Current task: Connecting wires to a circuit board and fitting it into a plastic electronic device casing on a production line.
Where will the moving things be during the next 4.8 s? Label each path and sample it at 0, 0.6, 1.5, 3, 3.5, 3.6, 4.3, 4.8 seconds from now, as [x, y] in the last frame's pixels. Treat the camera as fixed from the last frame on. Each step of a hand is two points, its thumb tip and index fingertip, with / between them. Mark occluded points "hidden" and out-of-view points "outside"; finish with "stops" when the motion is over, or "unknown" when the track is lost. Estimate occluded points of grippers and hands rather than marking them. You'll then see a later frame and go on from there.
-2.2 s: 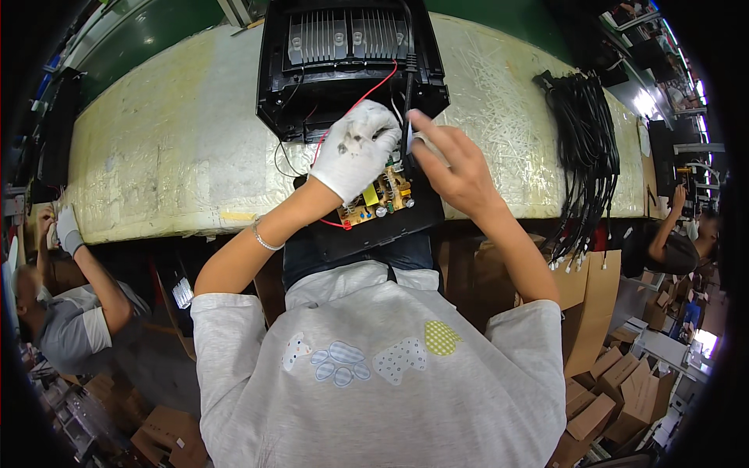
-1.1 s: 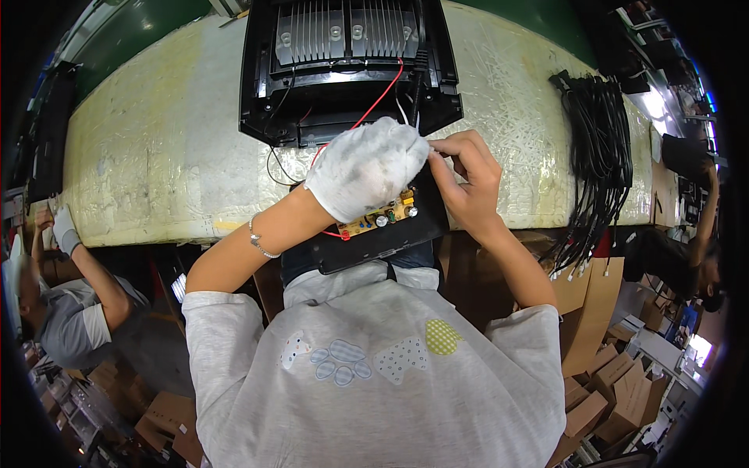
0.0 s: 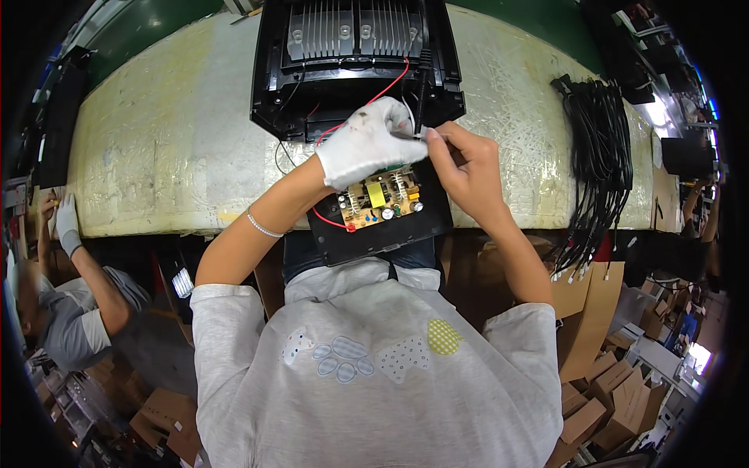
black plastic casing with heat sinks: [356, 58] [356, 58] [356, 58] [356, 58] [356, 58] [356, 58] [356, 58] [374, 54]
black cover panel with circuit board: [379, 208] [379, 208] [370, 206] [346, 178] [332, 175] [336, 172] [317, 167] [354, 8]
left hand: [424, 147]/[399, 130] [367, 266]/[352, 239] [354, 212]/[333, 161] [353, 183]/[336, 152] [348, 186]/[338, 155] [351, 185]/[341, 157] [345, 192]/[339, 161] [351, 58]/outside
right hand: [428, 140]/[436, 150] [461, 161]/[471, 166] [349, 148]/[355, 125] [383, 156]/[354, 145] [359, 147]/[344, 132] [364, 150]/[352, 136] [428, 265]/[464, 218] outside

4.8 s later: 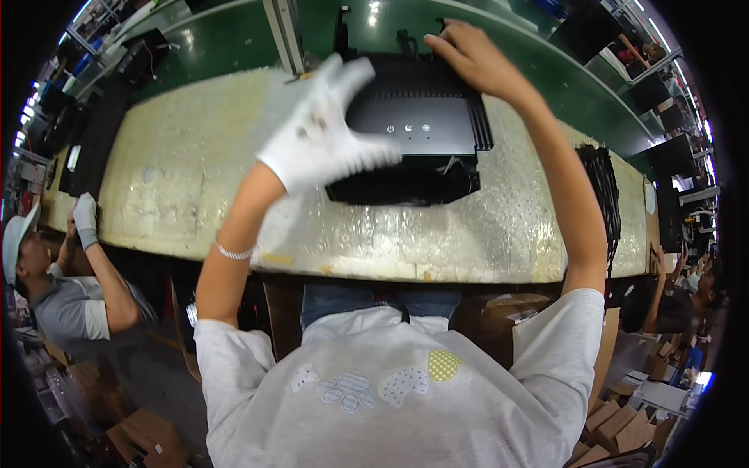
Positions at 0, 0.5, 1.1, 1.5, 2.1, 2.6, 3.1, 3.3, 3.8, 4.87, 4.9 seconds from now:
black plastic casing with heat sinks: [404, 135] [422, 101] [453, 20] stops
black cover panel with circuit board: [412, 117] [443, 49] outside stops
black plastic casing with heat sinks: [96, 138] [96, 138] [96, 138] [96, 138] [96, 138] [96, 138] [96, 138] [96, 138] [178, 172] [397, 130] [397, 130]
black cover panel with circuit board: hidden hidden hidden hidden hidden hidden hidden hidden [113, 165] [410, 87] [417, 113]
left hand: [392, 141]/[358, 58] [407, 113]/[399, 55] [415, 48]/[391, 15] [385, 100]/[360, 74] [404, 59]/[396, 63] [395, 92]/[386, 74] [395, 97]/[379, 80] [372, 104]/[354, 70] [104, 168]/[104, 176] [340, 77]/[333, 57] [345, 121]/[343, 87]
right hand: [446, 41]/[457, 40] [464, 168]/[463, 130] [439, 91]/[455, 104] [419, 81]/[430, 75] [480, 77]/[487, 91] [401, 91]/[401, 80] [404, 89]/[403, 76] [406, 90]/[407, 79] [214, 178]/[198, 142] [492, 120]/[495, 78] [498, 145]/[499, 107]

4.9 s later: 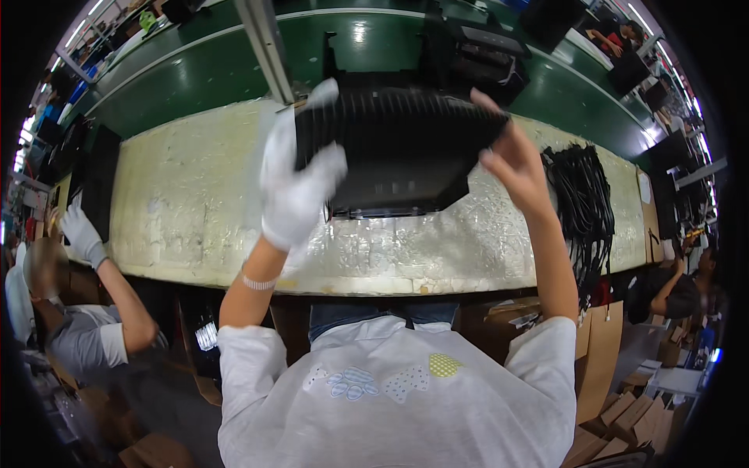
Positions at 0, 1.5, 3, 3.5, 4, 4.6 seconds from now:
black cover panel with circuit board: [396, 146] [402, 274] stops
black power cord: hidden [545, 162] [439, 164] [431, 192] [439, 174] [445, 161]
left hand: [335, 153]/[331, 122] [553, 164]/[551, 167] unknown
right hand: [480, 160]/[478, 123] [562, 206]/[587, 176] [440, 239]/[439, 236] [429, 248]/[431, 242] [503, 213]/[497, 205] [464, 211]/[464, 206]

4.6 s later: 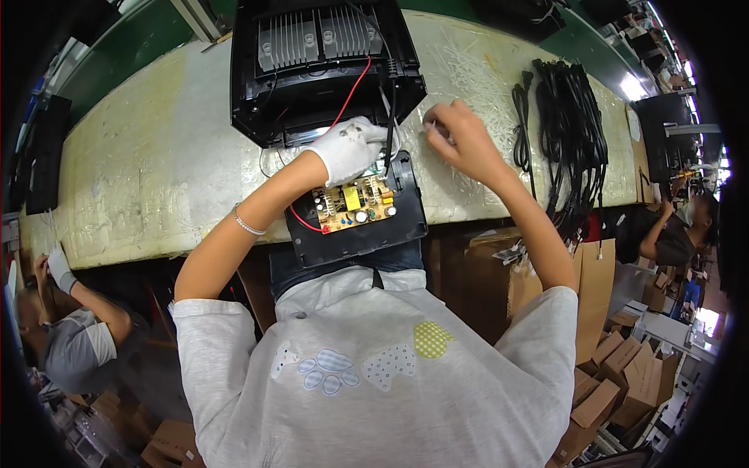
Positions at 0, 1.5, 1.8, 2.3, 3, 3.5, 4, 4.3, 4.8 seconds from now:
left hand: [374, 146]/[388, 138] [382, 140]/[388, 134] [390, 148]/[408, 134] [383, 149]/[404, 130] [387, 144]/[407, 130] [399, 140]/[388, 127] [415, 134]/[382, 124] [338, 268]/[330, 248] [354, 269]/[336, 262]
right hand: [432, 128]/[431, 121] [403, 138]/[397, 127] [411, 143]/[411, 127] [412, 144]/[415, 134] [414, 144]/[416, 138] [431, 138]/[433, 135] [427, 141]/[442, 138] [420, 148]/[426, 131] [320, 149]/[306, 140]

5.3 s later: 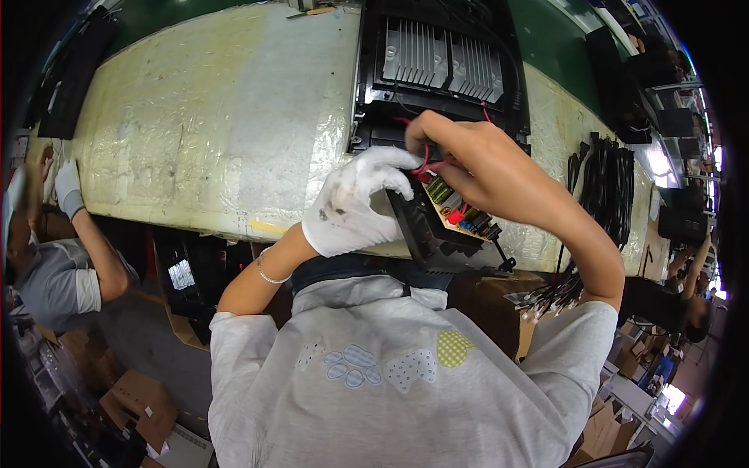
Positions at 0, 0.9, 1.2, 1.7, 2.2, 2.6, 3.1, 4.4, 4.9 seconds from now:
black cover panel with circuit board: [451, 225] [452, 216] [454, 218] [453, 219] [459, 217] [457, 216] [474, 122] outside outside
left hand: [416, 225]/[406, 193] [407, 204]/[405, 176] [406, 202]/[405, 174] [405, 201]/[409, 177] [411, 204]/[413, 177] [412, 206]/[413, 185] [406, 108]/[378, 50] outside [415, 58]/[404, 30]
right hand: [445, 166]/[423, 142] [455, 160]/[438, 148] [455, 179]/[439, 163] [449, 174]/[428, 160] [449, 184]/[438, 174] [449, 175]/[441, 145] [552, 126]/[584, 111] [482, 40]/[497, 55] [429, 55]/[428, 38]

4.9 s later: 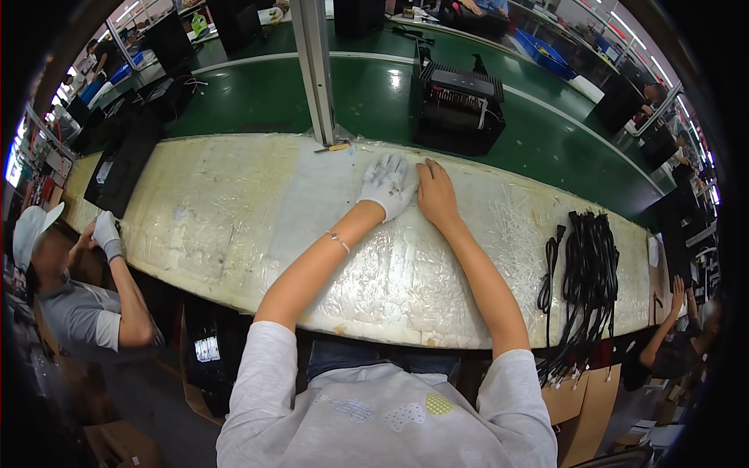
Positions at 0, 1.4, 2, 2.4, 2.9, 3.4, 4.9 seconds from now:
right hand: [423, 180]/[422, 166] [591, 433]/[651, 411] [421, 160]/[437, 144] [415, 175]/[426, 164] [414, 174]/[424, 164] [420, 174]/[428, 162] [424, 172]/[431, 160]

